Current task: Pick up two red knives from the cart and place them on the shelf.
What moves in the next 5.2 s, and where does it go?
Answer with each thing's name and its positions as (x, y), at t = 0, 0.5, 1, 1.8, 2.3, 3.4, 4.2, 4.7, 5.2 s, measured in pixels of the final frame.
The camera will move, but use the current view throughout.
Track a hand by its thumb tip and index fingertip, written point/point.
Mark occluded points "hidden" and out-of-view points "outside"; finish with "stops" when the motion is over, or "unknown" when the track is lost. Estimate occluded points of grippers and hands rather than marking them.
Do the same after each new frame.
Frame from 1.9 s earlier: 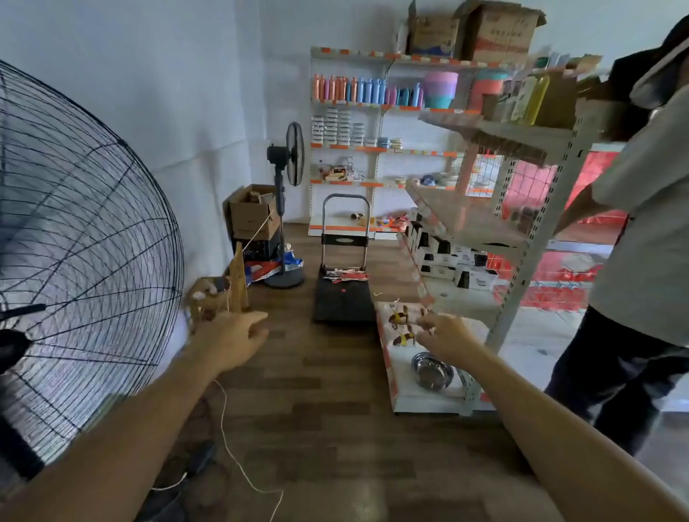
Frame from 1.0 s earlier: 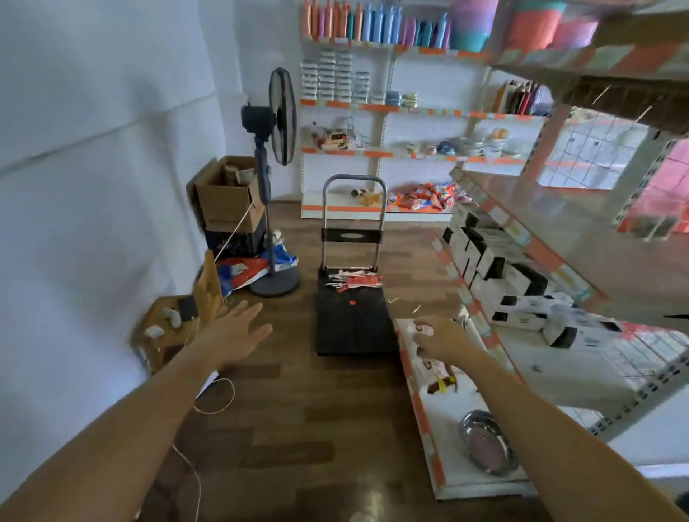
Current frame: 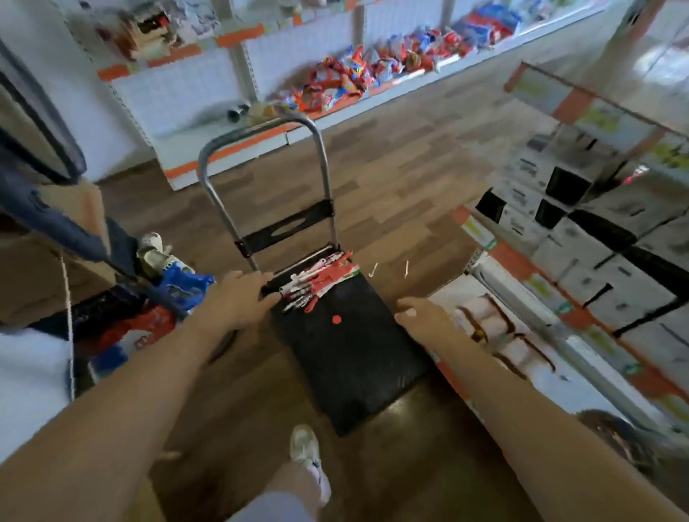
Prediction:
red sheathed knife: hidden hidden (326, 260) (326, 260) (329, 262) (354, 277) (384, 371) (387, 381) (393, 374)
red sheathed knife: hidden hidden (324, 269) (324, 269) (325, 275) (325, 282) (371, 349) (384, 371) (390, 366)
left hand: (279, 291)/(271, 270) (270, 247)/(272, 235) (288, 252)/(291, 249) (321, 286)/(317, 282) (324, 288)/(321, 284) (325, 286)/(321, 288) (366, 355)/(360, 356) (374, 378)/(372, 374) (358, 335)/(357, 332)
right hand: (396, 314)/(397, 303) (349, 279)/(357, 273) (323, 288)/(336, 286) (329, 298)/(333, 298) (344, 259)/(344, 255) (360, 283)/(367, 284) (383, 372)/(383, 376) (384, 380)/(385, 385) (359, 342)/(362, 342)

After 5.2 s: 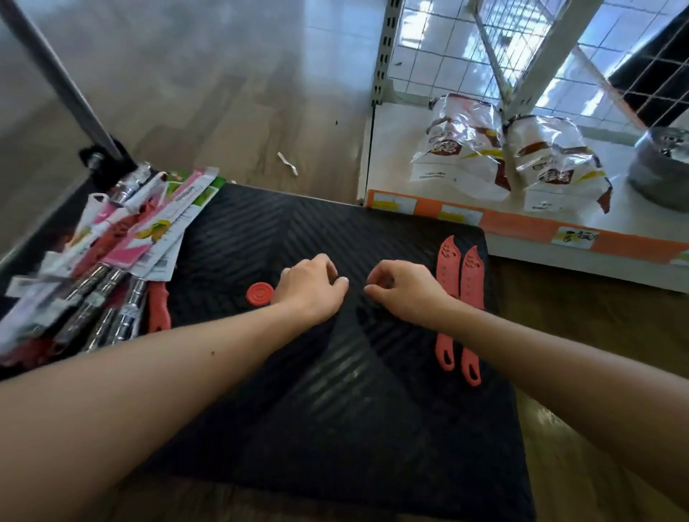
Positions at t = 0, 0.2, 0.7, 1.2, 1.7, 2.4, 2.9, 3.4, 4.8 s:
steel knife in green card sleeve: (156, 250) (156, 250) (156, 250) (156, 250) (156, 250) (156, 250) (156, 250) (173, 242) (333, 279)
steel knife in green card sleeve: (158, 267) (158, 267) (158, 267) (158, 267) (158, 267) (158, 267) (154, 269) (189, 248) (364, 284)
left hand: (347, 273)/(335, 274) (270, 265)/(260, 269) (119, 283)/(85, 264) (102, 280)/(83, 275) (86, 282)/(99, 273) (118, 296)/(88, 290) (110, 313)/(90, 305) (150, 301)/(152, 313) (319, 329)/(312, 332)
right hand: (364, 283)/(366, 282) (288, 278)/(293, 274) (164, 284)/(185, 291) (150, 265)/(164, 278) (152, 264)/(163, 272) (142, 289)/(153, 309) (111, 315)/(126, 327) (157, 293)/(174, 303) (340, 329)/(345, 335)

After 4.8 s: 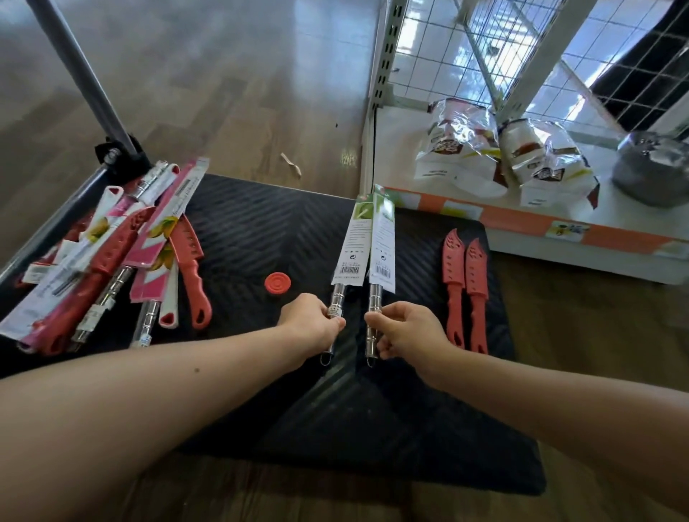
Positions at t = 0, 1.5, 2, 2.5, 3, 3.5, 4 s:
red sheathed knife: (189, 267) (189, 267) (189, 267) (189, 267) (182, 263) (215, 255) (281, 225)
steel knife in pink card sleeve: (151, 285) (151, 285) (151, 285) (151, 285) (143, 283) (181, 272) (227, 250)
left hand: (340, 314)/(332, 318) (349, 303)/(322, 286) (300, 287)/(278, 272) (168, 289)/(143, 271) (170, 328)/(137, 340) (208, 302)/(192, 325) (250, 281)/(238, 304)
right hand: (362, 313)/(367, 317) (357, 300)/(369, 315) (332, 279)/(339, 290) (233, 277)/(248, 289) (168, 302)/(188, 304) (206, 287)/(220, 293) (273, 257)/(282, 265)

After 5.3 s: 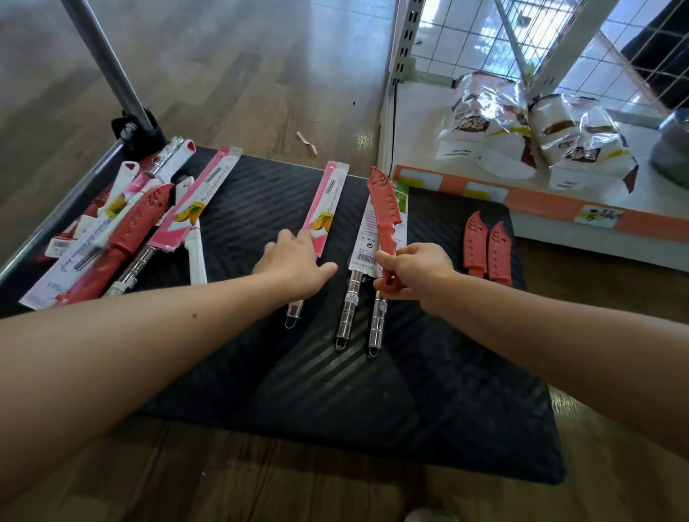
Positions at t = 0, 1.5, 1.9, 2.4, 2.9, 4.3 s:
red sheathed knife: (386, 226) (453, 247) stops
steel knife in pink card sleeve: (172, 234) (172, 234) (172, 234) (172, 234) (178, 234) (198, 219)
white sheathed knife: (193, 235) (193, 235) (193, 235) (193, 235) (191, 239) (232, 236)
left hand: (334, 261)/(305, 235) (391, 270)/(377, 250) (304, 259)/(288, 247) (146, 278)/(120, 247) (133, 283)/(126, 266) (173, 267)/(159, 273)
right hand: (373, 255)/(381, 262) (429, 266)/(427, 280) (342, 266)/(343, 277) (201, 256)/(227, 271) (191, 279)/(210, 281) (221, 262)/(228, 280)

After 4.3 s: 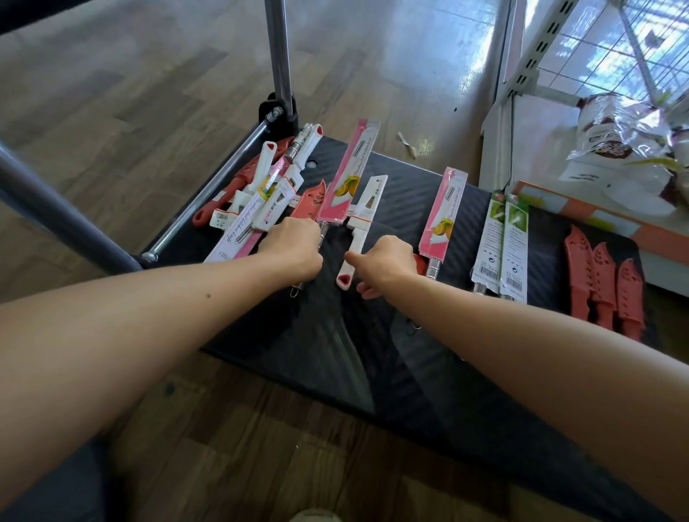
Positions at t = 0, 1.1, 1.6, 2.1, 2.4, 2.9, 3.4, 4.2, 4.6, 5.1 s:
red sheathed knife with price sticker: (307, 208) (307, 208) (307, 208) (307, 208) (307, 208) (281, 237) (318, 241) (392, 228) (500, 245) (623, 281)
steel knife in pink card sleeve: (335, 208) (448, 227) (430, 225) stops
steel knife in pink card sleeve: (274, 176) (274, 176) (274, 176) (274, 176) (274, 176) (278, 181) (292, 176) (359, 173) (428, 181) (521, 216)
left hand: (310, 250)/(306, 254) (433, 267)/(430, 271) (434, 254)/(404, 240) (325, 233)/(303, 218) (265, 222)/(245, 197) (244, 235)/(237, 230) (266, 228)/(270, 231) (338, 222)/(339, 232) (411, 229)/(404, 237) (508, 260)/(499, 268)
right hand: (351, 252)/(359, 271) (499, 255)/(504, 278) (470, 255)/(477, 277) (366, 244)/(373, 260) (306, 242)/(318, 261) (260, 258)/(274, 272) (303, 268)/(312, 273) (366, 256)/(379, 265) (459, 267)/(474, 280) (559, 294)/(574, 310)

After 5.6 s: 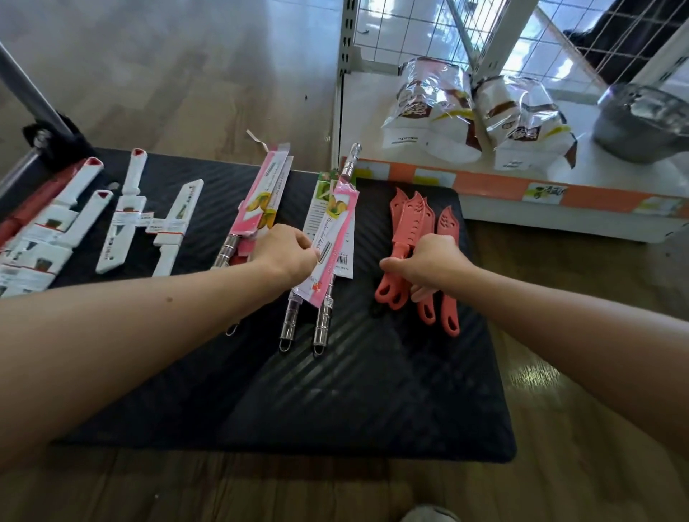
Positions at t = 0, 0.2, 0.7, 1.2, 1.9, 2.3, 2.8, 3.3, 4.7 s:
red sheathed knife with price sticker: (403, 245) (361, 233) (361, 233) (361, 233) (361, 233) (361, 233) (361, 233) (361, 233) hidden
steel knife in pink card sleeve: (342, 202) (343, 204) (347, 243) (342, 245) (328, 238) (309, 229) (247, 244) (244, 248) (257, 261)
left hand: (318, 245)/(316, 253) (309, 247)/(307, 253) (248, 211)/(257, 214) (257, 198)/(265, 201) (300, 219)/(276, 183) (314, 275)/(315, 284) (251, 277)/(247, 292) (230, 263)/(221, 266) (111, 201)/(91, 192)
right hand: (384, 258)/(408, 275) (375, 242)/(412, 260) (350, 227)/(346, 193) (345, 238)/(346, 249) (311, 220)/(316, 231) (302, 220)/(301, 227) (273, 213)/(274, 222) (271, 227)/(268, 233) (136, 180)/(107, 169)

